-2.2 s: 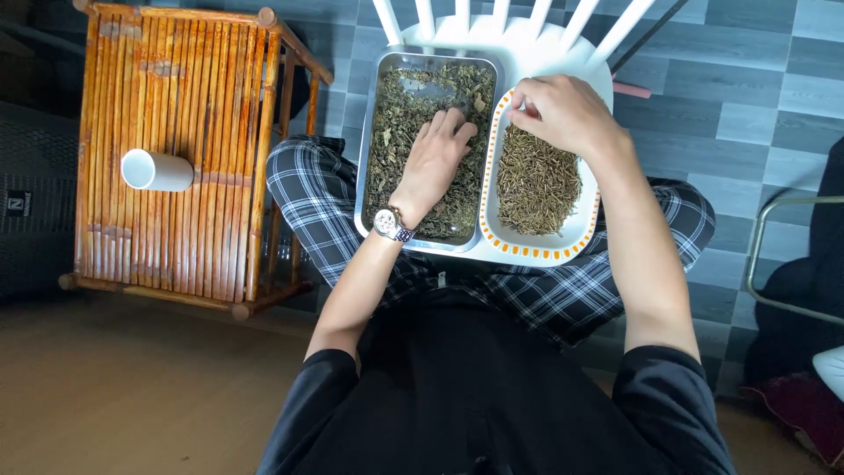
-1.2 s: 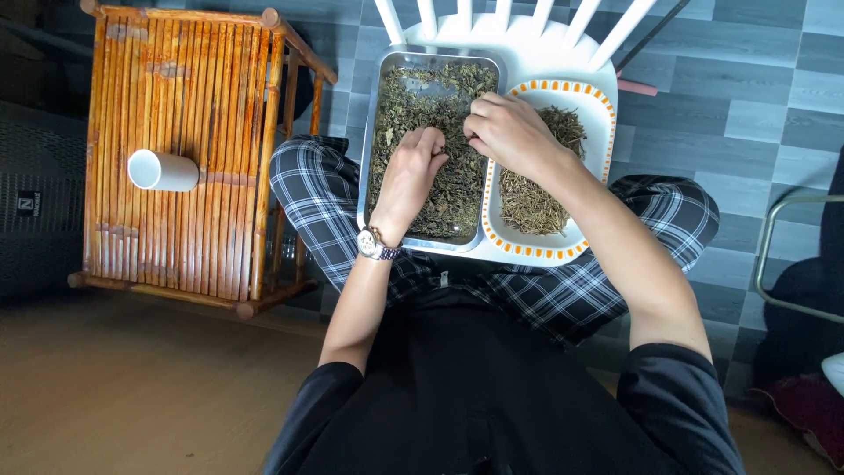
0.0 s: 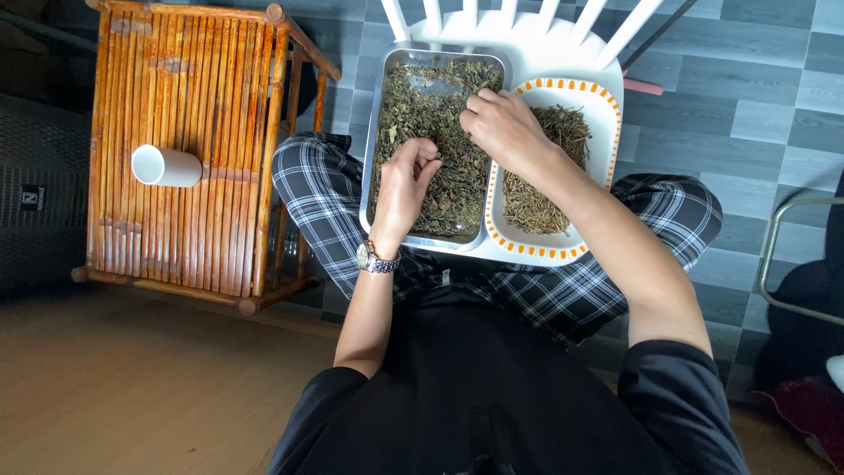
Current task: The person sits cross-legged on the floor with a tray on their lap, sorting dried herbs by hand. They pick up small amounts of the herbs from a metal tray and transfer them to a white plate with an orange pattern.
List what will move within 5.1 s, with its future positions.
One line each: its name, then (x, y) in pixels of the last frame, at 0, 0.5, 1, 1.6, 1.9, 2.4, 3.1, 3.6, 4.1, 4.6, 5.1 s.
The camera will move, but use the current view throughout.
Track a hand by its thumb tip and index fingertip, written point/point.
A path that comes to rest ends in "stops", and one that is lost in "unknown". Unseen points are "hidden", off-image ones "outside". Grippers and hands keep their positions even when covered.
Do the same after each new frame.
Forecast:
left hand: (440, 163)/(435, 150) (433, 162)/(434, 150) (433, 164)/(434, 153) (460, 161)/(460, 158) (452, 134)/(454, 127) (459, 99)/(461, 97) (444, 104)/(434, 103) (443, 88)/(420, 101) (432, 102)/(417, 107) (422, 88)/(410, 85) (412, 75)/(404, 76)
right hand: (475, 137)/(473, 132) (475, 139)/(471, 130) (471, 139)/(468, 135) (483, 135)/(477, 139) (480, 137)/(476, 142) (470, 154)/(465, 154) (536, 207)/(535, 217) (532, 210)/(534, 224) (445, 200)/(466, 126) (424, 170)/(433, 97) (406, 119)/(411, 89)

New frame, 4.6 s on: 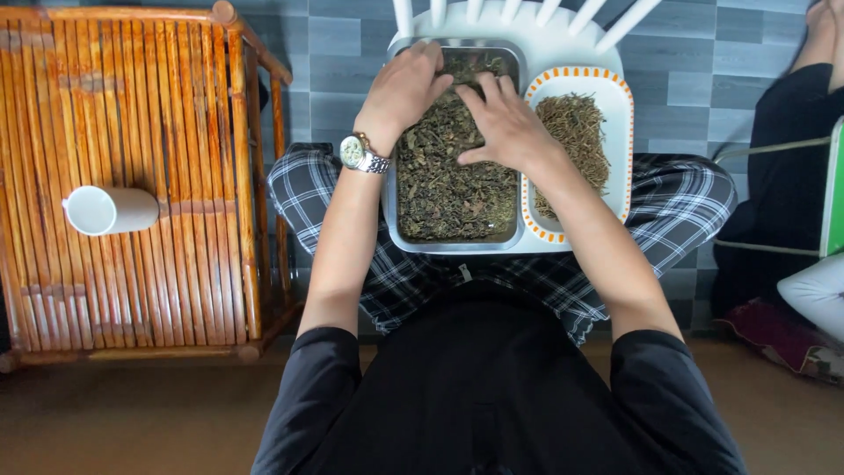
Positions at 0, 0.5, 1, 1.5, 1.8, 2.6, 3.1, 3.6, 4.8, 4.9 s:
left hand: (449, 78)/(436, 75) (441, 65)/(432, 66) (441, 63)/(431, 60) (442, 66)/(431, 58) (441, 66)/(428, 62) (439, 67)/(428, 59) (425, 74)/(427, 83) (447, 98)/(441, 94) (450, 86)/(441, 83) (450, 84)/(440, 85)
right hand: (459, 164)/(460, 87) (451, 113)/(446, 80) (495, 158)/(479, 116) (475, 129)/(492, 139) (482, 103)/(496, 98) (465, 152)/(467, 142) (467, 147)/(473, 144) (481, 137)/(485, 142) (471, 143)/(477, 145) (483, 148)/(490, 154)

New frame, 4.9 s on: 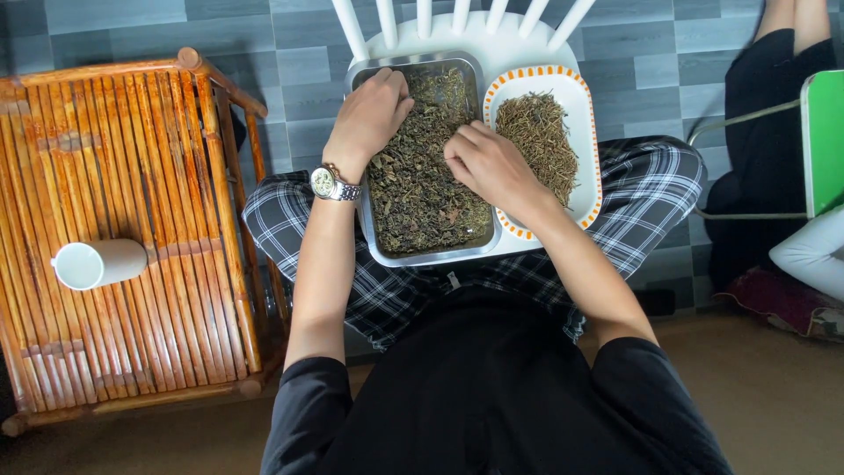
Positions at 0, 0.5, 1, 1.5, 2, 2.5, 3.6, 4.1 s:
small dried herb stem: (447, 160) (522, 171) (526, 176) (526, 176) (525, 176) (526, 176) hidden hidden
left hand: (410, 101)/(400, 103) (416, 109)/(408, 110) (438, 154)/(437, 119) (440, 113)/(429, 117) (430, 126)/(437, 137) (447, 157)/(455, 146) (460, 149)/(450, 147) (460, 150)/(456, 151)
right hand: (450, 158)/(457, 163) (519, 169)/(521, 172) (526, 174)/(529, 177) (527, 174)/(529, 179) (526, 175)/(529, 179) (526, 176)/(530, 180) (484, 155)/(484, 147) (463, 156)/(464, 154)

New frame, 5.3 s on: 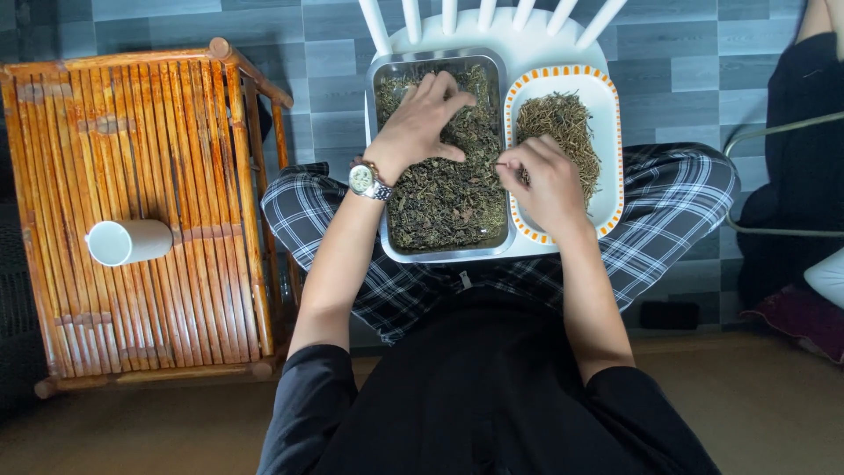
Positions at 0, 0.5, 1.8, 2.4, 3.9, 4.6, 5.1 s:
small dried herb stem: (501, 164) (521, 164) hidden hidden hidden hidden hidden
left hand: (463, 162)/(474, 105) (462, 117)/(455, 121) (455, 103)/(448, 106) (449, 112)/(447, 109) (445, 93)/(439, 92) stops
right hand: (499, 167)/(503, 169) (523, 166)/(525, 170) (464, 134)/(474, 120) (477, 155)/(482, 131) (456, 129)/(463, 129) (463, 128)/(464, 126) (476, 123)/(470, 125)

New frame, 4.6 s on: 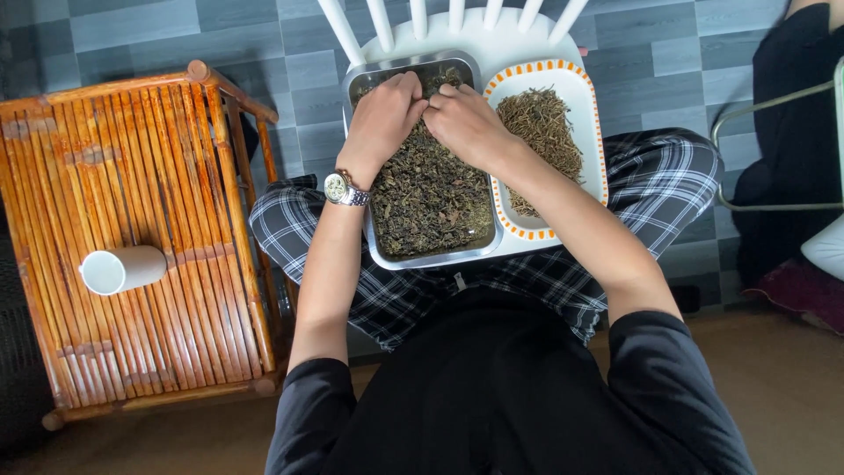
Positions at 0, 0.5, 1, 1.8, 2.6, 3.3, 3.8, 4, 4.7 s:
left hand: (421, 103)/(413, 101) (422, 103)/(412, 101) (422, 105)/(412, 104) (426, 114)/(410, 118) (428, 115)/(420, 125) (440, 110)/(404, 116) (441, 102)/(406, 118) (430, 100)/(411, 113) (426, 100)/(417, 105)
right hand: (443, 132)/(443, 130) (454, 126)/(448, 129) (465, 151)/(467, 150) (541, 160)/(543, 153) (481, 151)/(489, 143) (459, 141)/(461, 142) (453, 142)/(458, 138) (457, 141)/(459, 137) (520, 141)/(534, 161)

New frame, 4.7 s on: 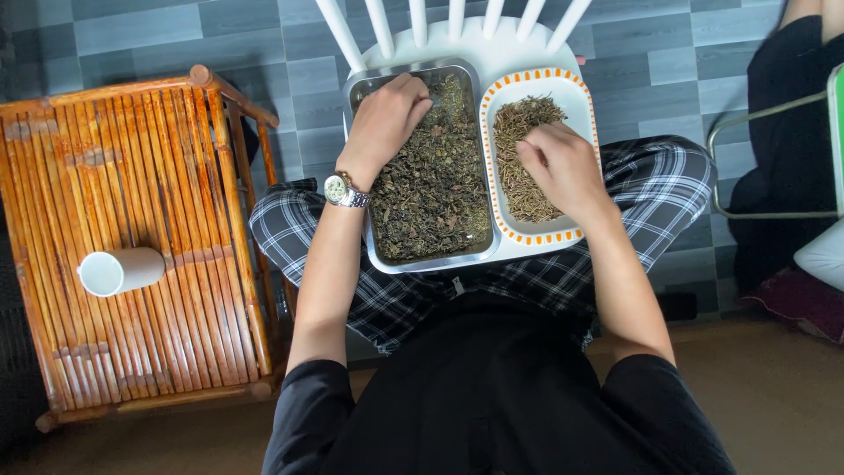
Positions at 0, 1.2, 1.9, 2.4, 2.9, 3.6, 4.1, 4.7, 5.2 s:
left hand: (428, 103)/(419, 108) (408, 87)/(416, 90) (418, 91)/(415, 94) (420, 95)/(416, 96) (420, 99)/(415, 98) (421, 100)/(416, 95) (421, 100)/(414, 95) (413, 96)/(408, 91) (414, 97)/(409, 92)
right hand: (521, 144)/(534, 163) (459, 112)/(463, 114) (469, 111)/(460, 104) (451, 136)/(461, 142) (520, 159)/(535, 148) (469, 156)/(462, 156) (455, 159)/(459, 160) (554, 155)/(561, 166) (456, 181)/(460, 153)

